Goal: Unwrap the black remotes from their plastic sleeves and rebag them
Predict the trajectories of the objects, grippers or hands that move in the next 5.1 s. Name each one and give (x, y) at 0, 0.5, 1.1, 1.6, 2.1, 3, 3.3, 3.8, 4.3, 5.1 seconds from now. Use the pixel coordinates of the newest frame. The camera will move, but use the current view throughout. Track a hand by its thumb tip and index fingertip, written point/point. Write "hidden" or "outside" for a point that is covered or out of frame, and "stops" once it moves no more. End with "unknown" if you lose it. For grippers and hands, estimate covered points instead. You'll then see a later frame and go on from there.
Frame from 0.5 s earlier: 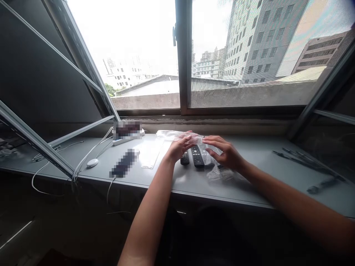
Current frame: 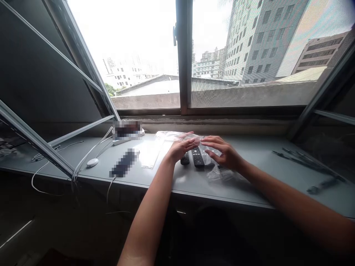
clear plastic sleeve: (180, 137) (181, 139) (182, 138) (184, 138) (188, 138) (191, 138) (192, 139) (190, 136) (189, 139) (183, 139)
left hand: (194, 139)/(194, 132) (196, 141)/(195, 133) (197, 144)/(197, 133) (195, 138)/(198, 135) (191, 136)/(197, 135) (172, 131)/(179, 132) (182, 133)/(188, 133) (181, 130)/(186, 130) (187, 131)/(189, 131) (183, 130)/(182, 130)
right hand: (206, 152)/(200, 145) (206, 153)/(199, 147) (206, 153)/(200, 142) (206, 154)/(199, 148) (205, 155)/(198, 147) (206, 154)/(200, 142) (205, 155)/(199, 143) (205, 157)/(198, 145) (205, 159)/(197, 146) (202, 160)/(194, 147)

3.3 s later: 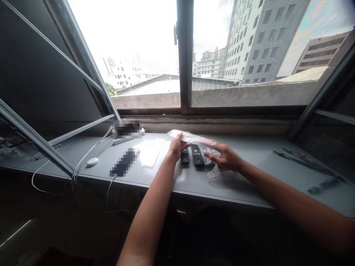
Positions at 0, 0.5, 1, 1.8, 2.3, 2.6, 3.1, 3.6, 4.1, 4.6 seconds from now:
clear plastic sleeve: (192, 138) (190, 136) (189, 139) (184, 138) (181, 136) (182, 137) (179, 136) stops
black remote control: (197, 156) (197, 156) (197, 156) (197, 156) (197, 156) (197, 156) (197, 156) (196, 153) (202, 152) (204, 145)
left hand: (182, 132)/(188, 132) (181, 130)/(186, 130) (187, 131)/(190, 130) (183, 130)/(183, 129) (186, 132)/(187, 132) (188, 133)/(188, 133) (180, 131)/(178, 130) stops
right hand: (205, 155)/(199, 143) (205, 157)/(198, 144) (205, 158)/(198, 146) (202, 160)/(195, 147) (201, 160)/(194, 145) (201, 158)/(194, 146) (201, 174)/(193, 156) (200, 166)/(192, 157) (205, 151)/(197, 148) (207, 145)/(206, 143)

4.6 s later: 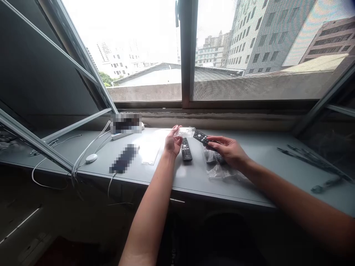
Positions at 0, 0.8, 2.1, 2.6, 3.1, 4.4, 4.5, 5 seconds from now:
black remote control: (207, 142) (216, 136) (218, 139) (212, 137) (215, 146) (209, 136) (207, 136) (206, 140)
left hand: (178, 127)/(177, 126) (178, 128)/(177, 126) (179, 128)/(177, 126) (180, 128)/(178, 127) (179, 128)/(178, 127) (168, 126)/(171, 125) (168, 126)/(171, 125) (194, 131)/(195, 129)
right hand: (210, 142)/(208, 140) (220, 134)/(213, 133) (218, 138)/(215, 135) (211, 144)/(212, 137) (210, 150)/(211, 143) (213, 140)/(210, 131) (213, 140)/(210, 133) (211, 141)/(208, 138)

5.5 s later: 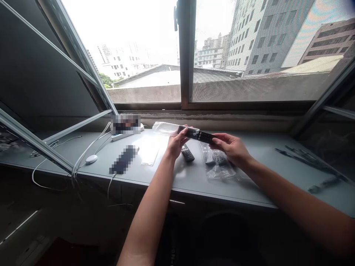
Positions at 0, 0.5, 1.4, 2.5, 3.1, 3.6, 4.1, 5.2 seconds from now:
clear plastic sleeve: (174, 129) (176, 127) (192, 135) (190, 135) (200, 146) (201, 154) (199, 158) (199, 158)
black remote control: (197, 134) (195, 133) (192, 134) (190, 135) (200, 146) (199, 152) stops
clear plastic sleeve: (150, 151) (150, 151) (150, 151) (150, 151) (150, 151) (150, 151) (150, 151) (166, 147)
left hand: (187, 129)/(186, 126) (188, 128)/(189, 126) (199, 138)/(201, 134) (185, 131)/(184, 132) (192, 130)/(193, 135) (188, 133)/(188, 131) (179, 133)/(180, 133) (179, 137)/(181, 131)
right hand: (213, 139)/(212, 137) (211, 141)/(211, 138) (207, 148)/(207, 142) (211, 142)/(209, 133) (209, 153)/(202, 151) (205, 159)/(199, 159) (206, 173)/(205, 166) (204, 158)/(205, 161)

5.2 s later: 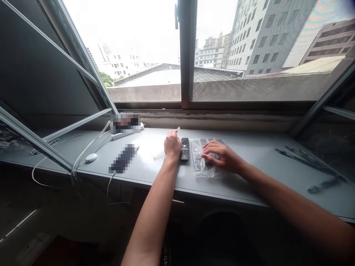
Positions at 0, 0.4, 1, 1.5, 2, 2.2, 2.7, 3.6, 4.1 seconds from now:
clear plastic sleeve: (166, 146) (198, 141) (204, 141) (200, 141) (181, 129) (181, 127) (193, 137) (184, 134) (164, 123)
left hand: (179, 136)/(180, 131) (196, 138)/(196, 131) (198, 137)/(197, 137) (192, 132)/(197, 140) (181, 129)/(170, 120) (182, 129)/(173, 121) (193, 133)/(190, 127) (184, 127)/(181, 126) (162, 127)/(162, 120)
right hand: (203, 158)/(204, 160) (205, 150)/(207, 129) (213, 141)/(212, 142) (211, 143)/(210, 143) (207, 149)/(203, 145) (207, 149)/(202, 142) (203, 157)/(195, 150) (205, 153)/(200, 148) (204, 153)/(199, 144)

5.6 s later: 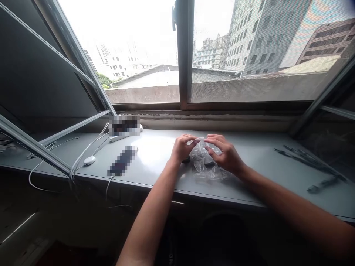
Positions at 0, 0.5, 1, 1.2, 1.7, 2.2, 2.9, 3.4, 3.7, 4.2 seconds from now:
clear plastic sleeve: (199, 146) (199, 146) (200, 146) (200, 146) (199, 144) (200, 143) (199, 140) (196, 139) (193, 137) (191, 137)
left hand: (200, 141)/(201, 141) (199, 141)/(200, 141) (200, 142)/(201, 143) (199, 142)/(200, 143) (199, 143)/(201, 143) (194, 142)/(199, 139) (190, 136)/(194, 135) (181, 134)/(184, 131) (173, 129)/(177, 131) (173, 130)/(174, 132)

